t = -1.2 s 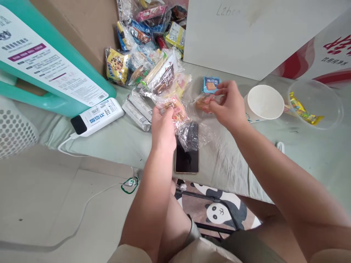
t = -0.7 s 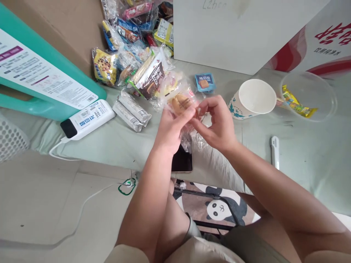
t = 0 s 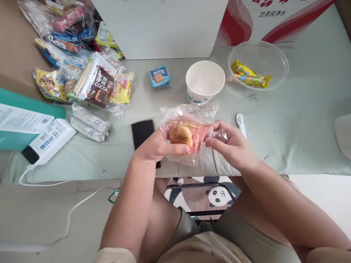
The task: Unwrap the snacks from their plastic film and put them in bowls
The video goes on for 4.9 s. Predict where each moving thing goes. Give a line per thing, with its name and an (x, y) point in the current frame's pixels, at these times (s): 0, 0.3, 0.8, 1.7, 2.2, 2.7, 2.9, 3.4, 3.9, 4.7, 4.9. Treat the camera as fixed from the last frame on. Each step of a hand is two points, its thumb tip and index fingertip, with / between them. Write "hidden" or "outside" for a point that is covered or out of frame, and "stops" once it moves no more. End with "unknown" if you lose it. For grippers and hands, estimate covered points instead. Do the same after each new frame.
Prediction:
pink pastry snack packet: (186, 136) (197, 133) (197, 128) (201, 114) (202, 119) (211, 124) (210, 128) (213, 128) (205, 125) (209, 125) (208, 125)
clear plastic film: (191, 124) (200, 119) (201, 127) (208, 111) (212, 112) (211, 120) (213, 125) (213, 124) (204, 118) (209, 120) (209, 120)
white utility knife: (241, 124) (241, 124) (241, 124) (241, 124) (241, 124) (241, 124) (241, 124) (241, 124) (246, 130) (260, 144) (243, 144)
left hand: (196, 151)/(193, 141) (205, 141)/(201, 114) (206, 134)/(193, 108) (208, 120)/(194, 109) (206, 123)/(194, 108) (216, 133)/(214, 117) (213, 134)/(215, 109) (211, 132)/(220, 118) (208, 128)/(206, 116) (215, 131)/(210, 118) (218, 132)/(211, 118)
right hand: (204, 137)/(208, 133) (225, 124)/(226, 111) (218, 130)/(219, 123) (211, 143)/(207, 134) (239, 124)/(245, 104) (211, 135)/(205, 111) (211, 127)/(209, 108) (217, 123)/(211, 107) (229, 124)/(219, 114) (250, 146)/(258, 146) (233, 147)/(238, 147)

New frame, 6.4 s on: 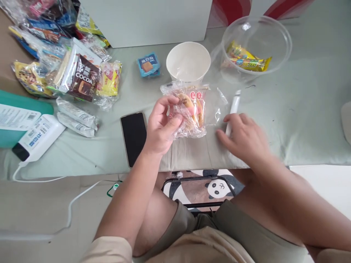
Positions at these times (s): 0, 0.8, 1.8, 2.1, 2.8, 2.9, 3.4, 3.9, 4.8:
pink pastry snack packet: (188, 111) (208, 120) (236, 97) (300, 25) (266, 43) stops
clear plastic film: (191, 108) (209, 116) (171, 115) (170, 113) (180, 126) (181, 139) (197, 116) (215, 115) (210, 113)
white utility knife: (233, 113) hidden (216, 129) stops
left hand: (182, 119)/(178, 103) (208, 120)/(191, 102) (141, 96)/(155, 99) (151, 93)/(162, 91) (172, 103)/(190, 102) (178, 109)/(187, 111) (166, 97)/(163, 109) (184, 117)/(177, 123) (177, 107)/(165, 115)
right hand: (219, 130)/(223, 123) (212, 122)/(220, 116) (244, 93)/(240, 87) (304, 22)/(311, 0) (204, 117)/(202, 87) (200, 123)/(201, 117) (235, 93)/(232, 108) (245, 90)/(244, 95) (245, 99)/(243, 98)

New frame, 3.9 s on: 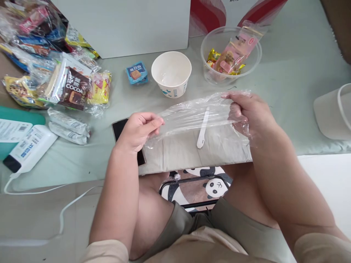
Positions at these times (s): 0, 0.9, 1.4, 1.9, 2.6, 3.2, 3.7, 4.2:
clear plastic film: (197, 117) (193, 115) (193, 113) (200, 100) (207, 98) (188, 90) (189, 109) (178, 120)
left hand: (168, 120)/(163, 126) (160, 112)/(152, 119) (158, 115)/(152, 115) (179, 120)/(170, 119) (185, 116)/(177, 121) (159, 109)/(152, 103) (156, 117)/(153, 120) (152, 94)/(146, 100)
right hand: (223, 93)/(223, 97) (226, 100)/(223, 100) (228, 95)/(228, 95) (218, 103)/(221, 101) (213, 116)/(217, 115) (222, 115)/(223, 103) (217, 117)/(220, 121) (197, 130)/(205, 123)

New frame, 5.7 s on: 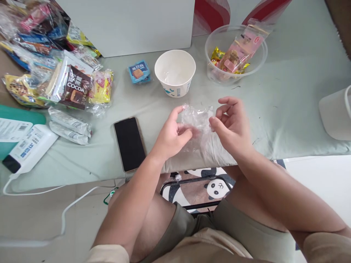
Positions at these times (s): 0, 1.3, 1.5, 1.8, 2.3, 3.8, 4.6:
clear plastic film: (196, 124) (182, 120) (166, 51) hidden hidden (174, 78) (174, 78)
small blue snack packets: (139, 72) (139, 72) (139, 72) (139, 72) (139, 72) (182, 116) (190, 120)
clear plastic film: (140, 74) (140, 74) (140, 74) (140, 74) (140, 74) (183, 117) (190, 121)
left hand: (196, 132)/(189, 109) (178, 120)/(168, 117) (161, 115)/(154, 116) (154, 116)/(150, 120) (144, 114)/(142, 121) (178, 117)/(168, 108) (191, 125)/(184, 110)
right hand: (205, 120)/(215, 103) (196, 113)/(197, 111) (183, 62)/(184, 41) unknown

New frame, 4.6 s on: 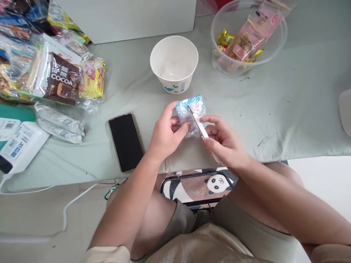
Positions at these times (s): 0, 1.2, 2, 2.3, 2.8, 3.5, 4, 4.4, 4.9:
white utility knife: (204, 133) (229, 114) (235, 113) stops
small blue snack packets: (191, 115) (181, 117) (198, 143) (192, 123) (189, 130) (185, 129) (183, 123) (162, 115) (186, 128)
clear plastic film: (191, 117) (182, 119) (223, 127) (194, 94) (194, 102) (203, 96) (194, 103) (153, 88) (199, 109)
left hand: (193, 123)/(185, 106) (176, 117)/(170, 106) (204, 124)/(207, 126) (183, 105)/(197, 105) (183, 109)/(196, 109) (183, 115)/(191, 101) (188, 117)/(183, 101) (132, 95)/(159, 95) (187, 113)/(189, 113)
right hand: (201, 139)/(197, 123) (220, 123)/(219, 109) (243, 100)/(243, 104) (209, 130)/(210, 119) (202, 133)/(205, 137) (211, 131)/(209, 131) (208, 136)/(211, 118) (197, 160)/(196, 160) (215, 135)/(216, 140)

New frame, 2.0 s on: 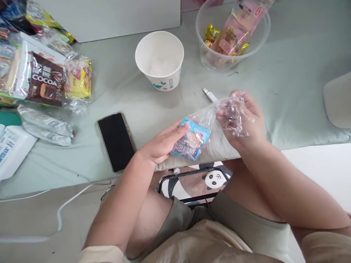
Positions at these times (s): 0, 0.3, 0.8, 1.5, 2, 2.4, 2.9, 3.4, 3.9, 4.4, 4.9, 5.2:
small blue snack packets: (190, 140) (184, 121) (179, 127) (176, 127) (173, 121) (150, 113) (176, 125) (190, 116) (189, 116) (192, 127) (215, 110) (238, 11)
clear plastic film: (215, 123) (185, 91) (182, 100) (192, 94) (183, 101) (137, 88) (190, 108) (215, 119) (192, 114) (139, 119) (123, 114) (126, 130)
left hand: (191, 119)/(197, 122) (169, 101)/(185, 101) (166, 105)/(184, 105) (166, 111)/(179, 97) (172, 113)/(171, 97) (112, 93)/(145, 92) (171, 109)/(177, 110) (202, 128)/(189, 114) (170, 106)/(172, 119) (66, 71)/(107, 110) (61, 88)/(58, 99) (91, 93)/(84, 105)
right hand: (228, 94)/(229, 98) (197, 126)/(198, 115) (191, 129)/(193, 132) (197, 126)/(198, 127) (196, 131)/(198, 113) (186, 156)/(186, 156) (200, 129)/(203, 135) (187, 127)/(187, 127) (189, 121)/(196, 107) (197, 116)/(188, 115) (212, 110)/(221, 85) (243, 19)/outside

